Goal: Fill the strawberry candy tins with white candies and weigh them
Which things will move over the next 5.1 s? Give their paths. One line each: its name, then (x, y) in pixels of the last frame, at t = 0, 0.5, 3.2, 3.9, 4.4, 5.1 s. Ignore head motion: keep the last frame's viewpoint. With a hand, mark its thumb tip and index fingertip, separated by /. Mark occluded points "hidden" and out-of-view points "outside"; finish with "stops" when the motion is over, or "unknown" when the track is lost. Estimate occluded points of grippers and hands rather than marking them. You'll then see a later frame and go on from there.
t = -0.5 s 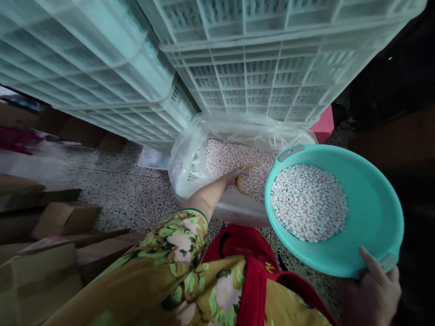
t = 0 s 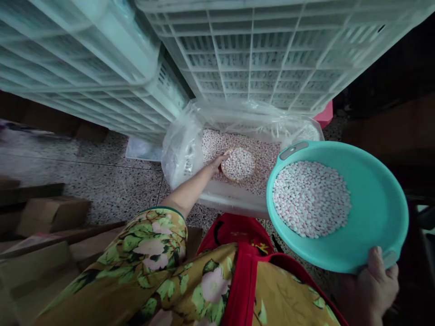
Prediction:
teal plastic basin: (332, 202) (328, 202) hidden (320, 210) (328, 208) (330, 213)
small yellow bowl: (237, 162) (221, 141) (220, 143) (328, 201) (222, 140) (248, 175)

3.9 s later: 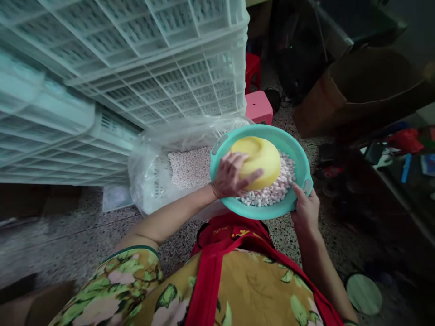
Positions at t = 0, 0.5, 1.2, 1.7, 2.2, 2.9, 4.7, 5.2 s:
teal plastic basin: (262, 174) (273, 172) (281, 177) (278, 173) (271, 172) (259, 170) hidden hidden
small yellow bowl: (256, 162) (179, 153) (217, 176) (207, 170) (180, 156) (239, 140) (219, 176) (206, 167)
left hand: (257, 188)/(260, 163) (184, 162)/(169, 149) (222, 165)/(222, 164) (198, 160)/(205, 163) (157, 147)/(168, 145) (238, 134)/(231, 122) (223, 165)/(222, 164) (196, 157)/(203, 160)
right hand: (293, 183)/(297, 180) (296, 206)/(296, 189) (298, 210)/(305, 189) (298, 213)/(299, 183) unknown

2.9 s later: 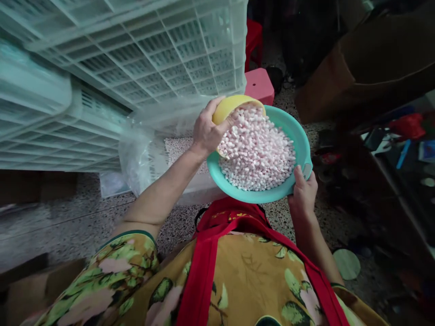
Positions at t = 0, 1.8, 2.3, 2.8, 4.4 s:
small yellow bowl: (239, 122) (217, 162) (203, 153) (187, 150) (249, 134)
left hand: (238, 114)/(230, 101) (221, 151)/(220, 151) (192, 143)/(200, 146) (172, 144)/(174, 143) (246, 112)/(236, 109)

